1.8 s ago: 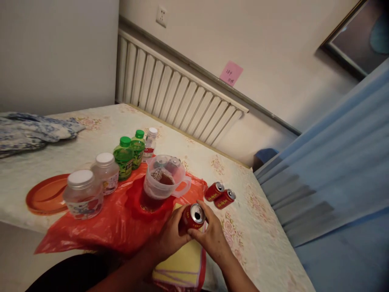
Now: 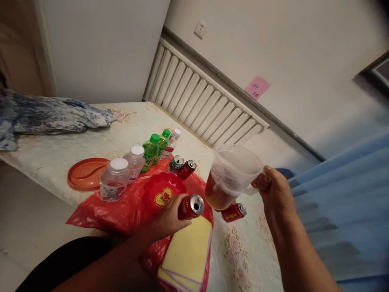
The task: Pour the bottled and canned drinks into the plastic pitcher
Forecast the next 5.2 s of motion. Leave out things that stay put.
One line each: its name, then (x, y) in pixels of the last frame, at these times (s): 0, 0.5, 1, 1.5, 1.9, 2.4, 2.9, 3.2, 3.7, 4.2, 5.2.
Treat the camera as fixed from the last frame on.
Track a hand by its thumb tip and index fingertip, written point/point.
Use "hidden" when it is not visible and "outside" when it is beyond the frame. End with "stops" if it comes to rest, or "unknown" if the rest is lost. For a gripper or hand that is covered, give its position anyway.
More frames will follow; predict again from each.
clear plastic pitcher: (230, 177) (231, 206) (222, 208) (219, 209) stops
red can with silver top: (191, 207) (184, 193) stops
left hand: (186, 220)/(189, 197) (182, 203)/(181, 185) stops
right hand: (263, 167)/(269, 182) (257, 186)/(267, 203) (243, 190)/(252, 204) (237, 189)/(247, 203) (233, 188)/(243, 202) (233, 189)/(243, 202) stops

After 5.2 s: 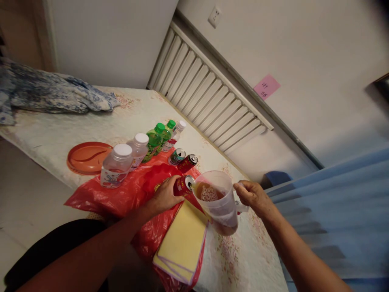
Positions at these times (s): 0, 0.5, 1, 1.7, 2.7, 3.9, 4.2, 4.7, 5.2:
clear plastic pitcher: (217, 202) (217, 202) (217, 203) (217, 202) (216, 202) (218, 195) (220, 182) (203, 168) (181, 170)
red can with silver top: (184, 186) (184, 186) (184, 186) (184, 186) (183, 186) (182, 184) (182, 185) (189, 210) (192, 220)
left hand: (182, 197)/(182, 179) (182, 197)/(182, 180) (182, 197)/(182, 180) (182, 197)/(181, 179) (182, 197)/(181, 179) (180, 193)/(179, 178) (181, 195)/(180, 179) (181, 227)/(189, 197) (183, 241)/(195, 210)
right hand: (233, 184)/(244, 197) (232, 185)/(244, 197) (232, 184)/(244, 196) (232, 185)/(242, 196) (230, 185)/(241, 196) (240, 180)/(248, 196) (248, 174)/(252, 189) (233, 164)/(232, 176) (208, 167)/(207, 180)

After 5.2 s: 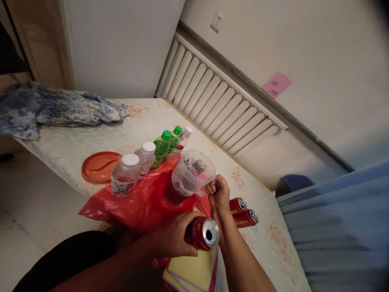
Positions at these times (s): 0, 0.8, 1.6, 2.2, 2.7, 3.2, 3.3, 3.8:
red can with silver top: (202, 233) (214, 226) (228, 222) (235, 222) (245, 236) (263, 238) (261, 235) (259, 229)
left hand: (194, 256)/(205, 221) (206, 244)/(213, 214) (215, 235)/(219, 212) (217, 233)/(220, 216) (220, 233)/(221, 219) (219, 230)/(219, 223) stops
right hand: (218, 174)/(217, 187) (233, 225)/(231, 213) (222, 229)/(229, 214) (232, 226)/(238, 214) (242, 239)/(249, 230) (261, 239)/(269, 236) (259, 235)/(267, 233) (256, 230)/(262, 227)

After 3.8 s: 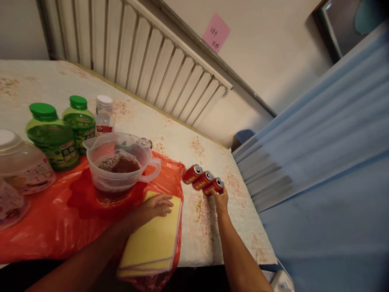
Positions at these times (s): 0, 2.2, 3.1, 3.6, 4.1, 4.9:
left hand: (169, 206)/(172, 199) (169, 207)/(171, 200) (162, 215)/(165, 210) (151, 215)/(156, 209) (153, 216)/(157, 210) (156, 225)/(167, 193)
right hand: (212, 189)/(217, 184) (206, 194)/(212, 189) (180, 185)/(182, 179) (146, 155)/(151, 141) unknown

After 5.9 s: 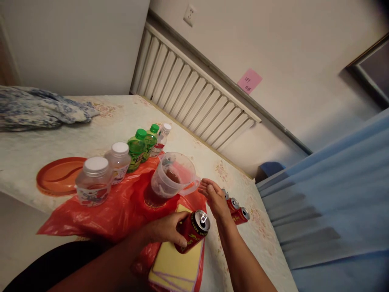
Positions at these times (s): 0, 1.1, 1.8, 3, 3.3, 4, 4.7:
clear plastic pitcher: (170, 179) (202, 169) (219, 200) (213, 205) stops
dark red can with black rim: (193, 230) hidden (174, 187) stops
right hand: (208, 184)/(203, 181) (234, 163)/(238, 176) (246, 183)/(255, 200) (232, 185)/(240, 199) (230, 185)/(239, 198) stops

